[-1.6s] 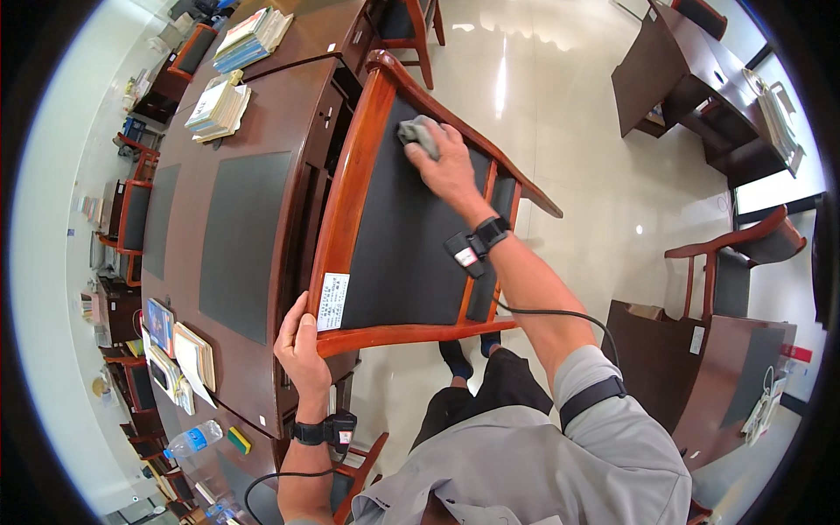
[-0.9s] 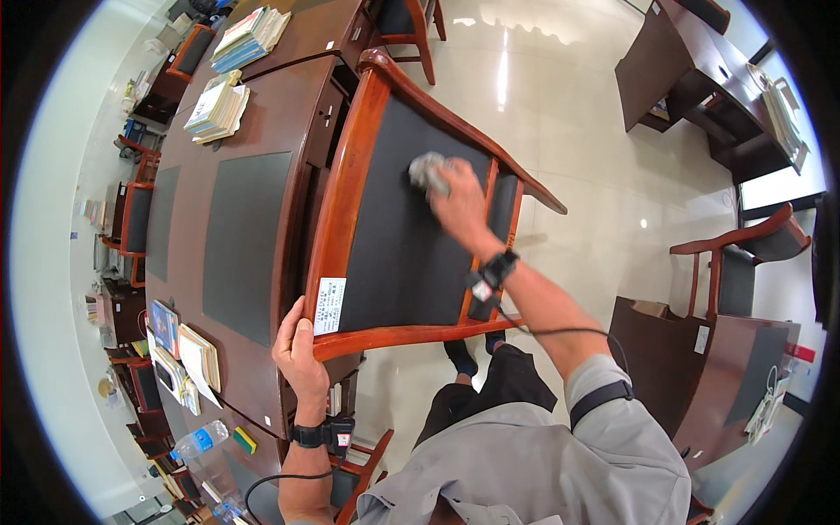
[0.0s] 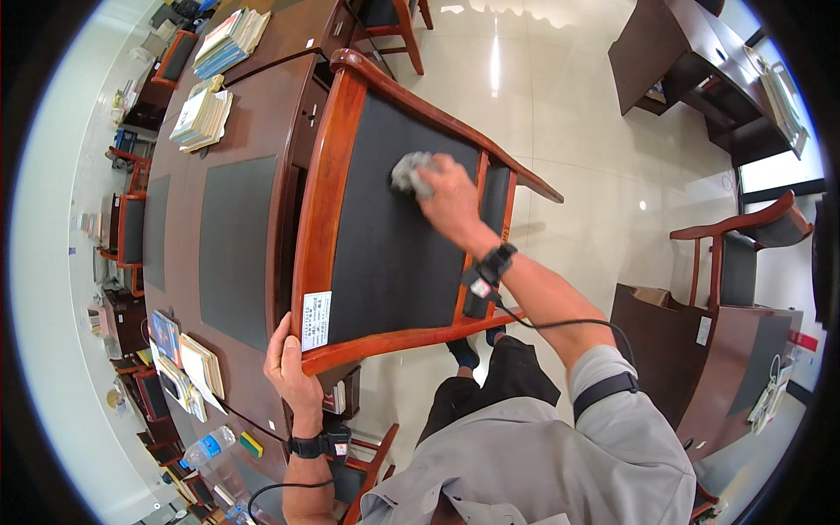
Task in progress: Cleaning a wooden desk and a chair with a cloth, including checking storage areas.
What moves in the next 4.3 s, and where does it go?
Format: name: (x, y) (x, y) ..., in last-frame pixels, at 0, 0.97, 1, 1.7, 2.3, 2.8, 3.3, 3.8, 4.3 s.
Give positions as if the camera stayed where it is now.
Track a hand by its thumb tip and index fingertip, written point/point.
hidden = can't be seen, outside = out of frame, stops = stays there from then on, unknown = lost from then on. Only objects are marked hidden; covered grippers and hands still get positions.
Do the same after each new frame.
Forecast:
wooden chair with black padding: (413, 234) (408, 231) (407, 233) (405, 250) (416, 248) (382, 234) (350, 233) (350, 236) (359, 232)
gray cleaning cloth: (412, 173) (465, 185) (462, 192) (362, 339) (441, 334) (508, 320) (534, 309) (486, 325) (495, 348)
left hand: (286, 335)/(287, 310) (281, 341)/(283, 315) (281, 341)/(283, 314) (278, 320)/(280, 296) (261, 315)/(268, 291) (227, 334)/(227, 314) (213, 355)/(210, 339) stops
right hand: (426, 192)/(418, 175) (466, 194)/(470, 177) (464, 201)/(467, 183) (383, 353)/(366, 337) (452, 347)/(442, 332) (510, 331)/(509, 317) (535, 309)/(537, 302) (493, 336)/(487, 328) (500, 336)/(496, 330)

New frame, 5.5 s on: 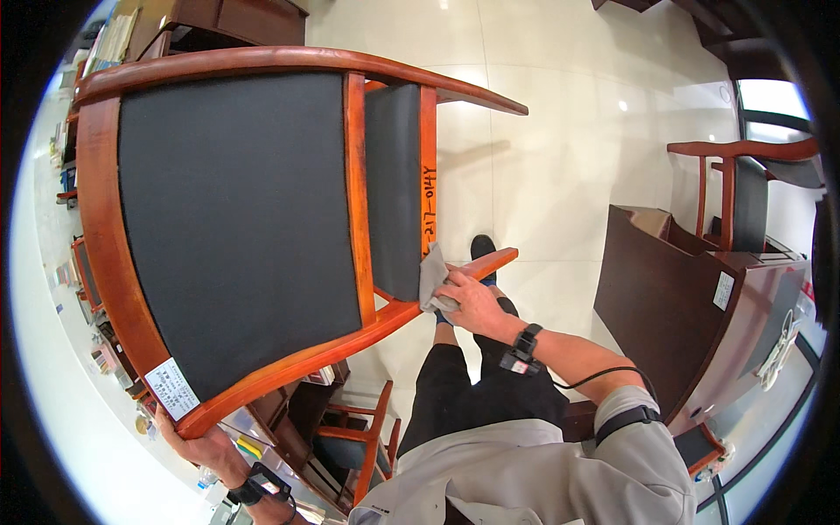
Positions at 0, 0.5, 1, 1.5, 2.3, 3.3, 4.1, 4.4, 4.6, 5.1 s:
wooden chair with black padding: (276, 210) (285, 218) (284, 217) (292, 211) (280, 214) (277, 253) (282, 236) (292, 230) (296, 230) (289, 239)
gray cleaning cloth: (434, 281) (362, 93) (368, 320) (354, 106) (346, 122) (491, 107) (461, 130) (462, 82) (391, 39) (507, 102)
left hand: (158, 418)/(156, 394) (161, 414)/(159, 388) (162, 417)/(165, 393) (168, 412)/(173, 392) (173, 403)/(178, 380) (173, 440)/(177, 419) (189, 421)/(189, 409) (201, 413)/(200, 398) (205, 408)/(206, 391) (203, 416)/(203, 405)
right hand: (449, 297)/(439, 281) (364, 111)/(376, 63) (405, 334)/(381, 319) (374, 151)/(369, 111) (358, 166)/(353, 130) (494, 119)/(497, 100) (469, 107)/(462, 105) (456, 80)/(447, 72) (405, 61)/(395, 50) (511, 108)/(513, 107)

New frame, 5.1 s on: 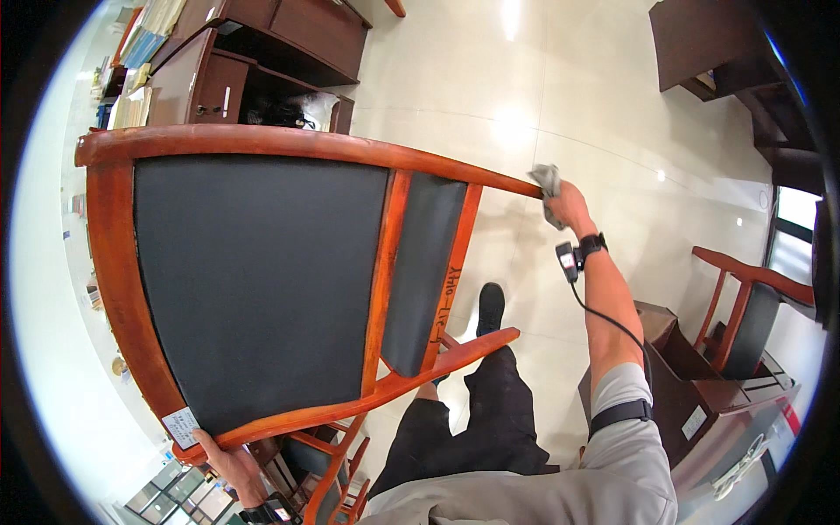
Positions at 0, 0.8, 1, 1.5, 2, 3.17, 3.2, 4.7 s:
wooden chair with black padding: (299, 282) (298, 328) (294, 411) (454, 460) (530, 432) (503, 407) (497, 405) (246, 348)
gray cleaning cloth: (547, 188) (407, 377) (349, 444) (584, 483) (655, 456) hidden hidden (301, 403)
left hand: (193, 431)/(193, 415) (273, 433)/(242, 412) (333, 478)/(293, 450) (490, 507)/(461, 491) (553, 494)/(541, 486) (511, 471)/(507, 454) (509, 471)/(501, 454) (310, 407)/(279, 391)
right hand: (549, 196)/(552, 194) (411, 399)/(401, 370) (346, 457)/(334, 424) (545, 493)/(540, 442) (614, 460)/(625, 423) (566, 466)/(586, 429) (562, 464)/(581, 427) (248, 368)/(261, 346)

